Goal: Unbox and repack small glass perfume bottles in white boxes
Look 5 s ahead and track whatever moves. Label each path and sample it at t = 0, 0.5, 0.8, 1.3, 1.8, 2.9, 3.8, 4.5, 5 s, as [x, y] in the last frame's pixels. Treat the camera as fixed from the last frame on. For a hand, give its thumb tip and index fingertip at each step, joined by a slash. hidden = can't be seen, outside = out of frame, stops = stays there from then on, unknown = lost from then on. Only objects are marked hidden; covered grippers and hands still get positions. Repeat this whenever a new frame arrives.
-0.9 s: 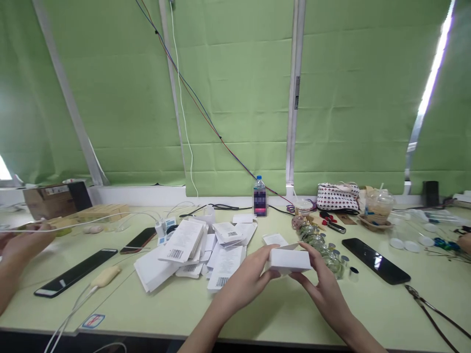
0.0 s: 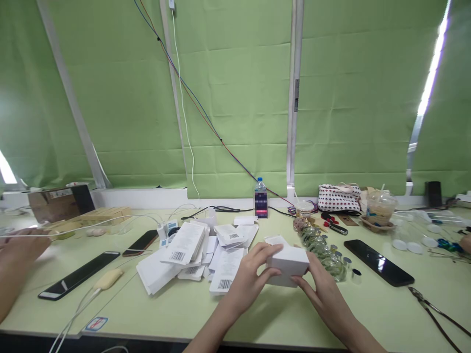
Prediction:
white perfume box with flower picture: [288, 266] [283, 259] [289, 278] [320, 246] [263, 227] [258, 255] [257, 248] [281, 274] [278, 273]
flat white folded carton: [276, 241] [276, 241] [276, 241] [289, 259] [299, 246] [277, 271] stops
left hand: [279, 266]/[283, 246] [269, 248]/[268, 247] [277, 255]/[276, 255] [279, 253]/[293, 247] [268, 232]/[262, 218] [242, 230]/[273, 233] [256, 239]/[244, 218] [277, 256]/[273, 238] [275, 256]/[273, 240]
right hand: [297, 271]/[293, 250] [302, 288]/[304, 245] [295, 304]/[278, 273] [337, 258]/[329, 241] [311, 257]/[295, 237] [278, 281]/[261, 269] [288, 268]/[259, 260] [292, 236]/[289, 246] [292, 236]/[288, 226]

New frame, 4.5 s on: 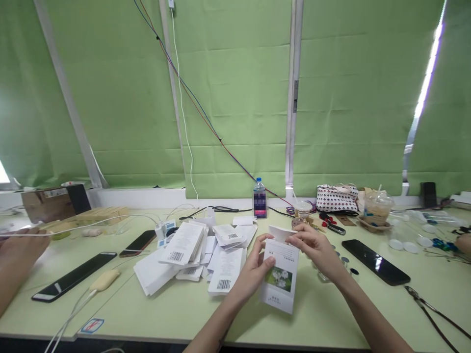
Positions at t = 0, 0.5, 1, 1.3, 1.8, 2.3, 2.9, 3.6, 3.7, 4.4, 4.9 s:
white perfume box with flower picture: [280, 275] [278, 273] [276, 273] [276, 273] [275, 274] [274, 275] [278, 260] [271, 236] [272, 236] [282, 244] [282, 275]
left hand: [276, 256]/[273, 239] [275, 256]/[272, 241] [274, 258]/[268, 239] [274, 260]/[267, 240] [274, 263]/[268, 240] [274, 259]/[268, 243] [275, 266]/[273, 243] [267, 250]/[265, 236] [267, 251]/[266, 239] [277, 263]/[276, 248] [281, 295]/[278, 241]
right hand: [292, 236]/[288, 246] [291, 236]/[287, 226] [286, 242]/[277, 237] [285, 243]/[274, 239] [284, 246]/[273, 244] [283, 248]/[272, 243] [283, 262]/[277, 257] [280, 252]/[275, 239] [280, 254]/[274, 239] [290, 239]/[284, 229] [289, 250]/[279, 252]

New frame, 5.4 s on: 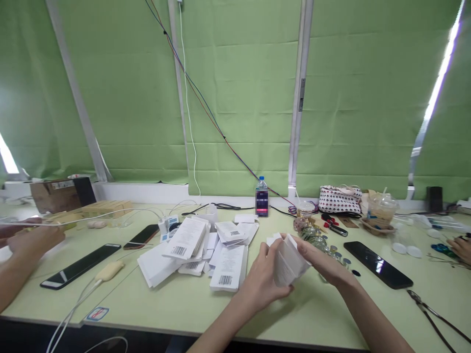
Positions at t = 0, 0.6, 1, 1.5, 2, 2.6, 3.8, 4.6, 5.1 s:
white perfume box with flower picture: [288, 261] [297, 286] [303, 294] [296, 287] [288, 280] [287, 269] [289, 273] stops
left hand: [292, 291]/[282, 240] [302, 307]/[281, 268] [300, 299]/[290, 276] [294, 299]/[271, 281] [285, 289]/[267, 274] [283, 277]/[274, 267] [284, 275]/[282, 251] [282, 276]/[273, 241] [284, 277]/[274, 242]
right hand: [294, 243]/[279, 235] [299, 250]/[296, 252] [295, 251]/[299, 267] [294, 259]/[290, 256] [304, 271]/[287, 253] [303, 254]/[298, 250] [302, 256]/[293, 259] [302, 258]/[293, 259] [299, 255]/[294, 259]

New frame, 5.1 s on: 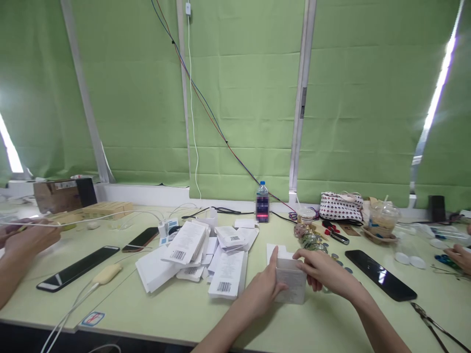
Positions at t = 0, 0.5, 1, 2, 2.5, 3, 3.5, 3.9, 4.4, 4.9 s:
white perfume box with flower picture: [291, 280] [311, 260] [306, 280] [303, 290] [293, 289] [294, 287] [284, 280] [273, 276] stops
silver perfume cap: [358, 285] [358, 285] [358, 285] [358, 285] [358, 285] [358, 285] [358, 285] [361, 290] [344, 303] [321, 301]
left hand: [285, 285]/[275, 248] [277, 266]/[267, 240] [271, 277]/[281, 278] [284, 286]/[268, 259] [251, 265]/[268, 253] [292, 291]/[290, 253] [277, 285]/[276, 243] [264, 279]/[269, 240] [278, 271]/[274, 238] [315, 318]/[324, 318]
right hand: [300, 263]/[295, 267] [331, 250]/[317, 237] [322, 263]/[307, 252] [317, 267]/[302, 261] [307, 266]/[294, 262] [330, 243]/[318, 240] [359, 277]/[351, 271] [358, 294]/[357, 294] [344, 310]/[338, 305] [325, 309]/[318, 309]

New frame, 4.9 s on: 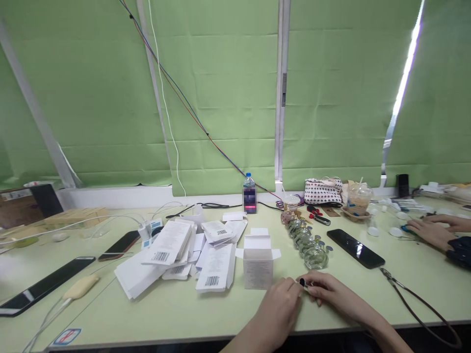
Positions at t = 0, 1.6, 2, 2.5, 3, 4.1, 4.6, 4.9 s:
round glass perfume bottle: [316, 259] [316, 259] [319, 258] [311, 271] [309, 284] stops
silver perfume cap: [302, 283] [321, 280] hidden hidden hidden hidden hidden hidden
left hand: [298, 299]/[307, 297] [301, 274]/[307, 260] [319, 259]/[313, 252] [307, 272]/[309, 269] [303, 286]/[306, 273] [301, 293]/[310, 274] stops
right hand: [307, 290]/[301, 291] [308, 294]/[296, 290] [316, 298]/[307, 296] [318, 289]/[318, 294] [319, 266]/[315, 265] [311, 268]/[306, 267] [313, 270]/[306, 271] [312, 271]/[305, 271]

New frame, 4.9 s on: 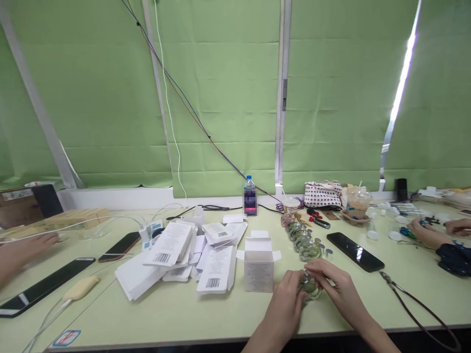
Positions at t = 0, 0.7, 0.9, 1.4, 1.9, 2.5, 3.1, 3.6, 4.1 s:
white perfume box with flower picture: [259, 270] [259, 270] [259, 270] [259, 270] [259, 270] [259, 270] [259, 270] [260, 269] [275, 274]
round glass perfume bottle: [310, 286] [308, 286] [308, 287] [308, 285] [308, 285] [309, 288] [307, 282] [279, 239] [270, 260]
silver perfume cap: hidden [328, 274] [326, 266] [307, 267] [306, 270] [308, 274] [325, 280] [298, 232] [282, 253]
left hand: [301, 295]/[310, 276] [300, 296]/[305, 271] [299, 297]/[302, 265] [300, 296]/[298, 265] [301, 295]/[300, 265] [301, 301]/[299, 266] [291, 290]/[293, 270] [258, 272]/[251, 243] [264, 281]/[264, 251]
right hand: [313, 273]/[306, 272] [325, 274]/[321, 267] [324, 269]/[320, 263] [312, 268]/[301, 254] [312, 269]/[299, 258] [312, 274]/[301, 266] [318, 284]/[311, 273] [289, 239]/[286, 229] [281, 261]/[266, 252]

